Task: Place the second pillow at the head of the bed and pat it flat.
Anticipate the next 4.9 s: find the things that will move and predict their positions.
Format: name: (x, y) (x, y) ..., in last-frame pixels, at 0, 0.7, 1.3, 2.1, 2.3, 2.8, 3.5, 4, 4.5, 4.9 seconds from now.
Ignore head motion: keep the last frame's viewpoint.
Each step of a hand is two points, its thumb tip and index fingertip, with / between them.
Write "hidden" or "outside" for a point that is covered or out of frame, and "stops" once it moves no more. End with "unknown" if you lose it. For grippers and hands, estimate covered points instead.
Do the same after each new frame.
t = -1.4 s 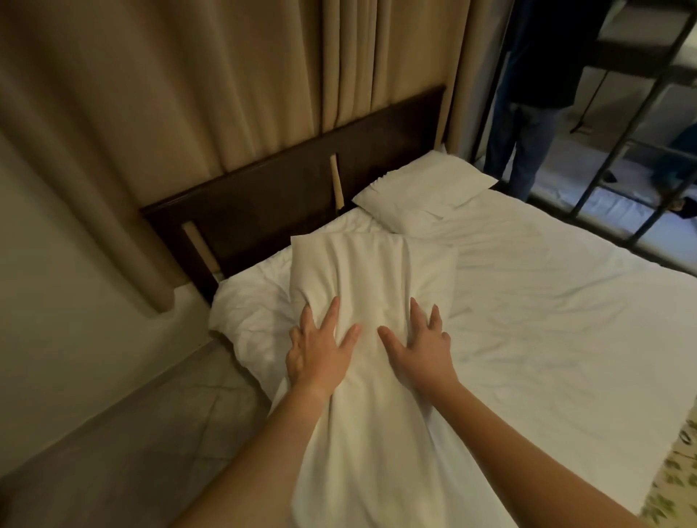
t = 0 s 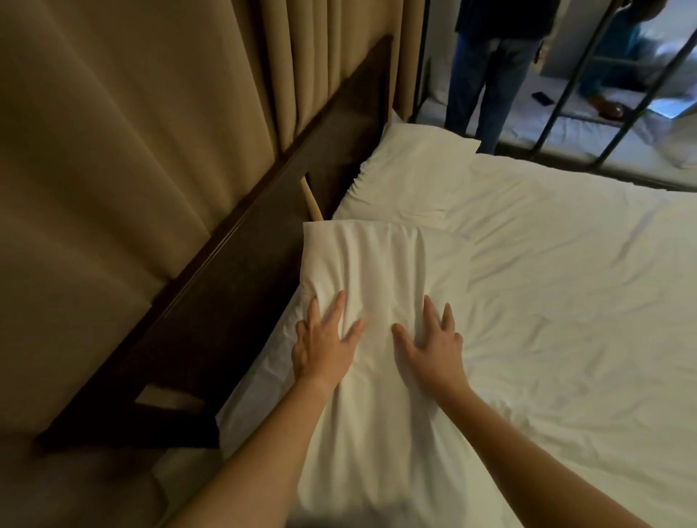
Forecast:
white pillow: (383, 354) (349, 345) (347, 347) (346, 338) stops
left hand: (362, 318)/(341, 288) (317, 296)/(311, 270) (309, 302)/(303, 280) (334, 265)/(335, 248) (333, 267)/(335, 251) (325, 260)/(325, 245) (344, 254)/(345, 239) (339, 252)/(338, 238) (321, 290)/(323, 273) (311, 294)/(313, 277)
right hand: (396, 325)/(429, 297) (342, 306)/(374, 295) (333, 311)/(362, 301) (346, 268)/(361, 255) (356, 268)/(366, 256) (382, 270)/(395, 264) (366, 258)/(379, 251) (389, 272)/(404, 268) (341, 291)/(358, 280) (362, 314)/(377, 304)

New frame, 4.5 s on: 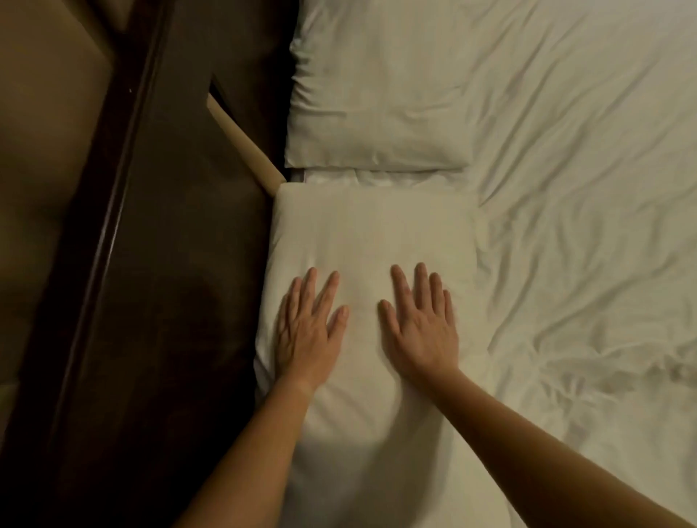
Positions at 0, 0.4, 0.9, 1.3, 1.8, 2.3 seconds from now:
left hand: (343, 308)/(332, 274) (326, 319)/(314, 285) (342, 389)/(326, 344) (331, 438)/(316, 394) (318, 447)/(304, 406) (305, 474)/(292, 428)
right hand: (387, 300)/(402, 265) (434, 322)/(447, 291) (402, 386)/(432, 341) (395, 436)/(414, 389) (432, 446)/(448, 402) (470, 473)/(491, 419)

